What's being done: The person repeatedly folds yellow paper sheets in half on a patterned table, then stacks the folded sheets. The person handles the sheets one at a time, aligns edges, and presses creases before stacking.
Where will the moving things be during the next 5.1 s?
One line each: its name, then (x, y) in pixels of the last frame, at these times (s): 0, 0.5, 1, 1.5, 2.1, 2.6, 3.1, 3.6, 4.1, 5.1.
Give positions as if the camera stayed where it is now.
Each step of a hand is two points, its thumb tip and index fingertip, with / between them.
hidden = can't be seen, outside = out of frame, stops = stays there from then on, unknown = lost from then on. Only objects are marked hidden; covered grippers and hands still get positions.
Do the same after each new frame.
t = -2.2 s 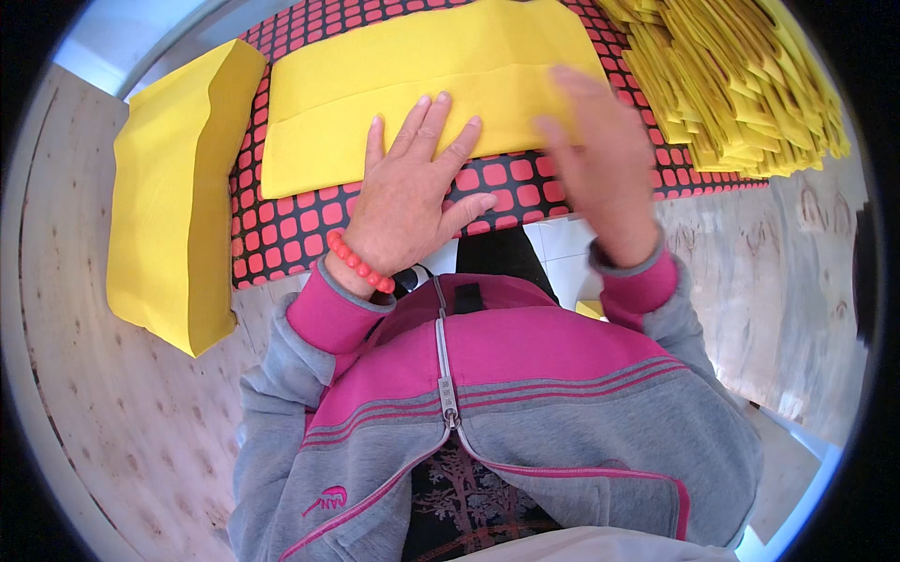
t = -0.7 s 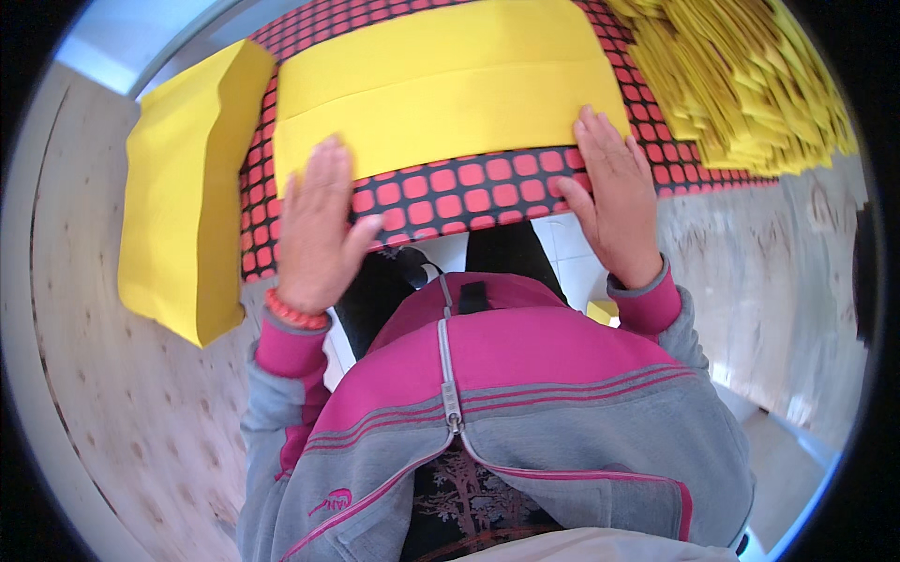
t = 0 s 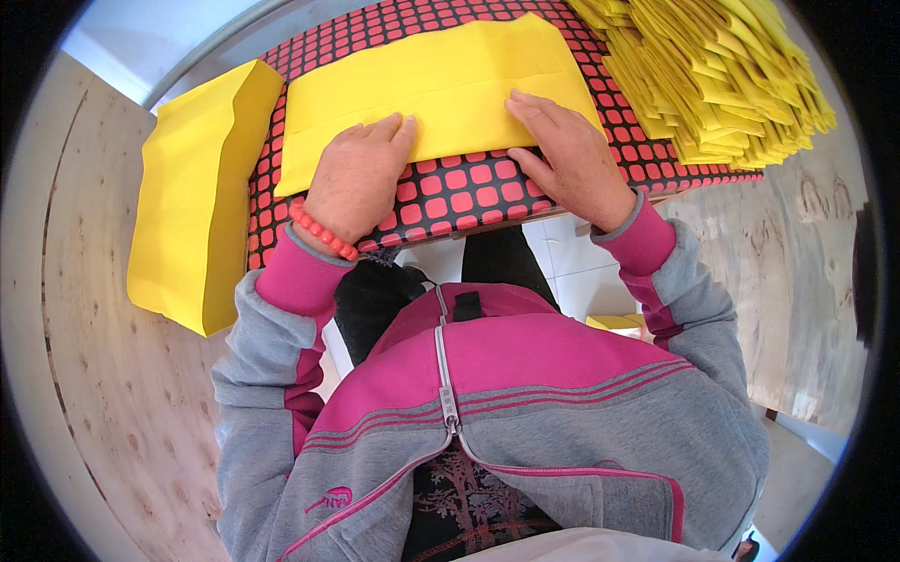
folded yellow paper sheet: (439, 93) (465, 119) (448, 159) (426, 170) (453, 157) (463, 146) (463, 158) (457, 150) (462, 133) (454, 144)
left hand: (387, 167)/(410, 121) (352, 133)/(384, 109) (341, 240)/(389, 240) (352, 267)/(372, 233) (331, 145)/(354, 127) (403, 225)/(389, 169) (325, 250)/(347, 214) (315, 232)/(326, 213) (309, 173)/(307, 169) (299, 168)/(280, 148)
right hand: (522, 149)/(513, 104) (578, 210)/(562, 193) (437, 296)/(440, 288) (557, 191)/(546, 137) (471, 240)/(464, 226) (437, 211)/(438, 203) (428, 234)/(423, 221) (610, 190)/(596, 168) (612, 138)/(614, 138) (606, 120)/(616, 101)

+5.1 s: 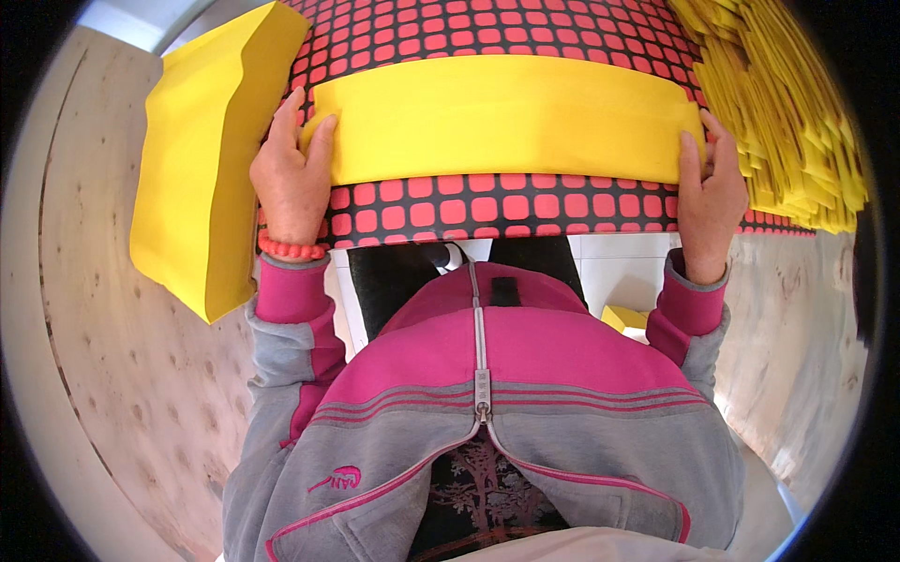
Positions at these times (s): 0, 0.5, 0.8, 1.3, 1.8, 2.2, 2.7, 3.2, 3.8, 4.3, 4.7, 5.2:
left hand: (323, 129)/(301, 103) (553, 163)/(540, 93) (532, 144)/(520, 82) (534, 149)/(523, 88) (534, 143)/(521, 82) (530, 139)/(520, 83) (532, 136)/(520, 81) (531, 140)/(518, 82) (518, 160)/(498, 99) (383, 190)/(358, 165) (520, 133)/(501, 73) (519, 136)/(486, 68)
right hand: (688, 137)/(701, 118) (689, 138)/(701, 120) (685, 139)/(700, 116) (678, 137)/(705, 113) (548, 210)/(580, 175) (630, 201)/(660, 183) (547, 212)/(568, 171) (644, 213)/(668, 199) (560, 121)/(576, 71) (560, 125)/(576, 74) (554, 131)/(575, 76) (604, 221)/(635, 187)

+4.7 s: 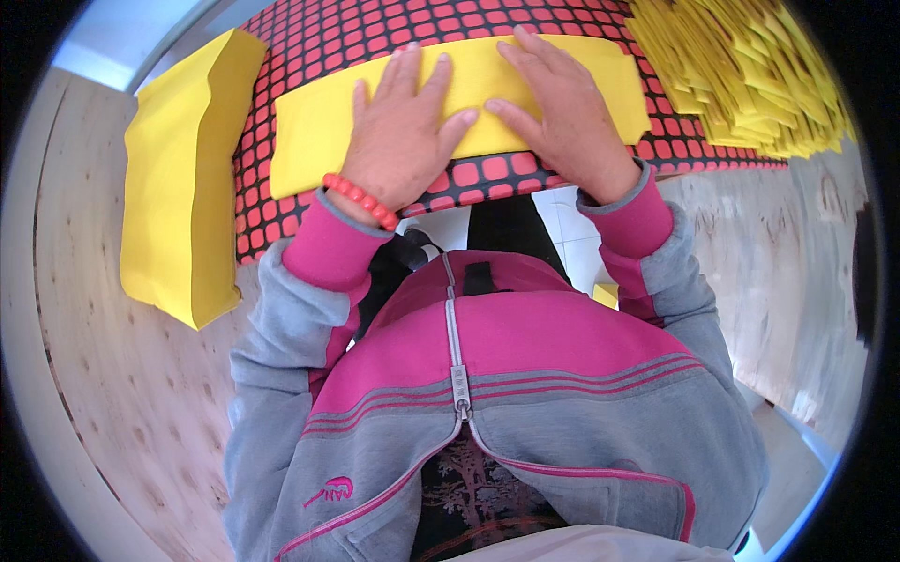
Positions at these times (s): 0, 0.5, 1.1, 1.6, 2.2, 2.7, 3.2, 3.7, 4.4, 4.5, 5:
folded yellow paper sheet: (461, 100) (461, 100) (461, 100) (461, 100) (461, 100) (461, 100) (476, 126) (483, 154) outside (373, 20) (383, 22)
left hand: (465, 112)/(440, 62) (465, 115)/(427, 61) (462, 118)/(417, 61) (337, 127)/(298, 90) (404, 116)/(375, 66) (315, 147)/(299, 109) (442, 206)/(484, 196) (440, 201)/(465, 167) outside (327, 31)/(340, 2) (356, 43)/(370, 27)
right hand: (496, 105)/(507, 50) (559, 179)/(582, 140) (453, 92)/(463, 40) (575, 80)/(580, 41) (495, 87)/(499, 47) (578, 64)/(589, 33) (594, 135)/(605, 120) (500, 97)/(465, 126) unknown

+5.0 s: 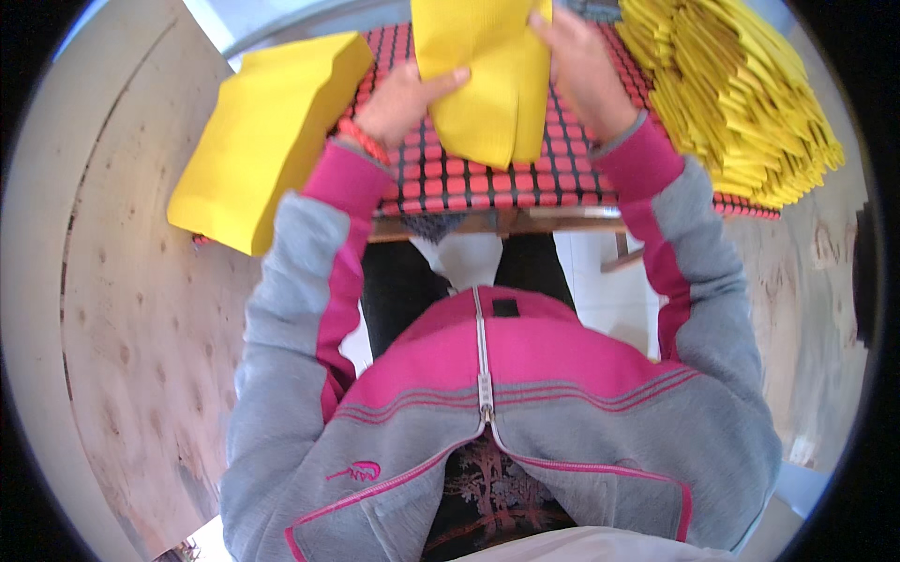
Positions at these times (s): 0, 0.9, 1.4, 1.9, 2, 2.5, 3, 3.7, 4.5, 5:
folded yellow paper sheet: (482, 63) (471, 115) (472, 113) (470, 123) (470, 123) (470, 123) (470, 123) (472, 109) (526, 141) (570, 143)
left hand: (465, 70)/(471, 65) (460, 153)/(452, 106) (478, 176)/(463, 122) (455, 215)/(446, 144) (442, 215)/(437, 151) (488, 146)/(486, 95) (431, 222)/(457, 192) (431, 205)/(448, 179) (467, 235)/(466, 221) (495, 253)/(502, 248)
right hand: (531, 14)/(506, 10) (497, 76)/(491, 61) (463, 86)/(445, 67) (470, 47)/(462, 30) (469, 45)/(460, 26) (468, 38)/(460, 27) (470, 40)/(461, 28) (582, 141)/(558, 138) (533, 232)/(517, 207) (608, 238)/(606, 218)

